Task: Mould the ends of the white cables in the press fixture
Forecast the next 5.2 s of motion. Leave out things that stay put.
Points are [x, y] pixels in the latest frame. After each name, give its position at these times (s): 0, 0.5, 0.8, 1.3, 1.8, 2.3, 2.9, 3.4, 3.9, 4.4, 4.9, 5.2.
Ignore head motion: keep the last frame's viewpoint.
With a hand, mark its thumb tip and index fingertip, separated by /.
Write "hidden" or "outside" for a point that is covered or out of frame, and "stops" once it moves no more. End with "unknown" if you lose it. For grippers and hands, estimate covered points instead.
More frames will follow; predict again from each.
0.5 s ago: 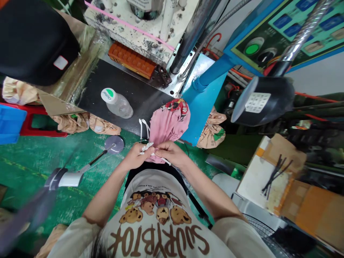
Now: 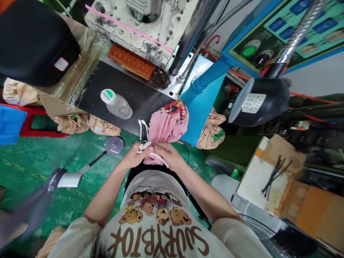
pink cloth: [168, 124] [167, 122] [166, 122] [166, 122] [172, 124] [170, 119] [169, 120] [167, 122] [178, 124] [177, 118] stops
bunch of short white cables: [144, 138] [143, 134] [143, 135] [143, 134] [145, 124] [144, 127] [141, 127] [139, 128] [143, 120] [149, 125] stops
left hand: [153, 148]/[143, 157] [151, 139]/[144, 152] [151, 141]/[146, 150] [150, 140]/[145, 148] [147, 122]/[146, 123] [155, 137]/[154, 142] [145, 130]/[144, 137] [144, 127]/[141, 137] [147, 118]/[143, 118] [159, 133]/[156, 140] [153, 134]/[148, 141] [156, 138]/[149, 146]
right hand: [154, 145]/[159, 154] [152, 148]/[152, 150] [151, 151]/[152, 154] [150, 148]/[152, 153] [198, 121]/[191, 127] [146, 130]/[148, 135] [149, 137]/[157, 144] [150, 143]/[156, 151] [209, 126]/[199, 135] [157, 129]/[156, 139] [155, 138]/[158, 144] [154, 143]/[157, 151]

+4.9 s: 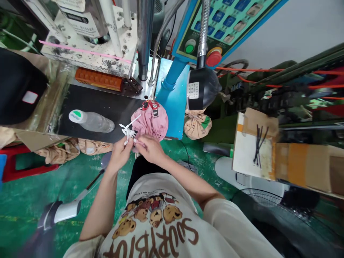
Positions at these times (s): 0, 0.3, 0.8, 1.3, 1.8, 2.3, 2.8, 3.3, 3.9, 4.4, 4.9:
pink cloth: [150, 120] [149, 121] [147, 122] [148, 123] [145, 125] [145, 127] [145, 125] [153, 127] [147, 121] stops
bunch of short white cables: [128, 132] [128, 134] [124, 135] [123, 138] [118, 140] [117, 140] [118, 138] [123, 132] [123, 135] [119, 135] [119, 135]
left hand: [133, 140]/[132, 147] [137, 143]/[134, 152] [136, 140]/[135, 151] [134, 144]/[135, 153] [131, 145]/[133, 155] [132, 145]/[131, 158] [134, 143]/[130, 154] [129, 130]/[127, 139] [132, 137]/[137, 142] [138, 143]/[142, 147] [139, 148]/[137, 157]
right hand: [136, 143]/[141, 148] [137, 148]/[142, 154] [140, 141]/[143, 150] [139, 144]/[141, 152] [135, 149]/[138, 154] [134, 154]/[137, 156] [134, 149]/[141, 154] [172, 124]/[172, 128] [145, 133]/[144, 136] [140, 137]/[142, 141] [140, 152]/[145, 158]

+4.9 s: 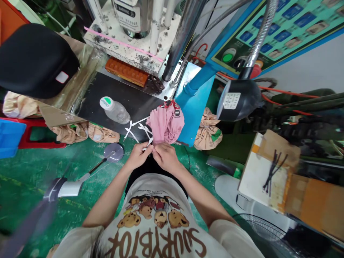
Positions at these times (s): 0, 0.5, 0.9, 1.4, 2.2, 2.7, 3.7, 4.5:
pink cloth: [166, 123] [165, 127] [166, 125] [165, 126] [169, 129] [184, 124] [174, 123] [174, 124]
left hand: [154, 146]/[149, 154] [152, 146]/[146, 156] [153, 144]/[145, 156] [152, 143]/[142, 154] [144, 130]/[138, 139] unknown
right hand: [154, 150]/[157, 156] [153, 150]/[155, 153] [153, 153]/[158, 159] [161, 153]/[164, 161] [189, 139]/[188, 142] [200, 130]/[194, 135] [154, 151]/[156, 158] [173, 148]/[178, 157]

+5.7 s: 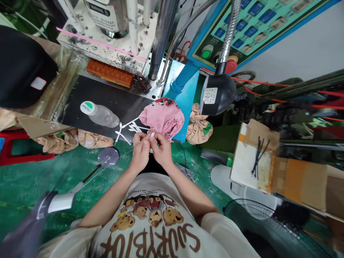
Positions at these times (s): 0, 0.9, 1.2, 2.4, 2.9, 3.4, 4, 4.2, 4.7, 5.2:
pink cloth: [163, 118] [161, 121] [162, 123] [163, 124] [163, 123] [160, 126] [162, 123] stops
short white cable: hidden hidden hidden hidden hidden hidden hidden [122, 136] [130, 146] [126, 155]
left hand: [146, 140]/[152, 132] [149, 139]/[141, 149] [149, 140]/[143, 150] [149, 139]/[142, 150] [149, 145]/[146, 153] [144, 144]/[142, 152] [134, 128]/[132, 129] [122, 136]/[120, 135] [130, 145]/[131, 147] [124, 151]/[125, 156]
right hand: [151, 139]/[152, 144] [146, 149]/[148, 151] [149, 147]/[150, 150] [158, 154]/[158, 158] [150, 150]/[154, 156] [160, 154]/[163, 159] unknown

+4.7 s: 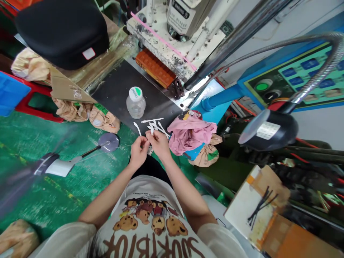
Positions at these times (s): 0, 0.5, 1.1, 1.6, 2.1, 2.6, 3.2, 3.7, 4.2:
short white cable: [147, 142] [143, 149] [141, 145] [135, 140] [127, 133] [129, 139] [134, 146] [131, 145] [132, 143]
short white cable: hidden hidden hidden hidden [135, 133] [136, 143] [140, 155] [138, 151] [138, 150]
left hand: [148, 141]/[147, 143] [144, 144]/[141, 150] [146, 148]/[142, 152] [135, 134]/[133, 139] [134, 133]/[133, 134] [142, 145]/[135, 146] [145, 153]/[143, 151] [143, 152]/[140, 149] [144, 152]/[142, 147]
right hand: [149, 133]/[146, 135] [142, 153]/[142, 162] [140, 154]/[140, 162] [150, 126]/[149, 126] [137, 135]/[138, 136] [140, 145]/[140, 147] [147, 140]/[148, 148] [154, 128]/[152, 131] [161, 118]/[156, 117]

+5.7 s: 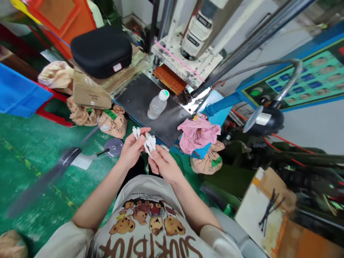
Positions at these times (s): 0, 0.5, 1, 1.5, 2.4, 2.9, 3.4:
bunch of short white cables: [150, 144] [126, 179] outside outside outside outside outside
short white cable: [135, 133] [95, 198] outside hidden outside outside outside
left hand: [145, 136]/[149, 132] [111, 186]/[114, 183] outside outside outside outside outside
right hand: [151, 151]/[149, 156] [129, 177]/[126, 185] outside outside outside outside outside

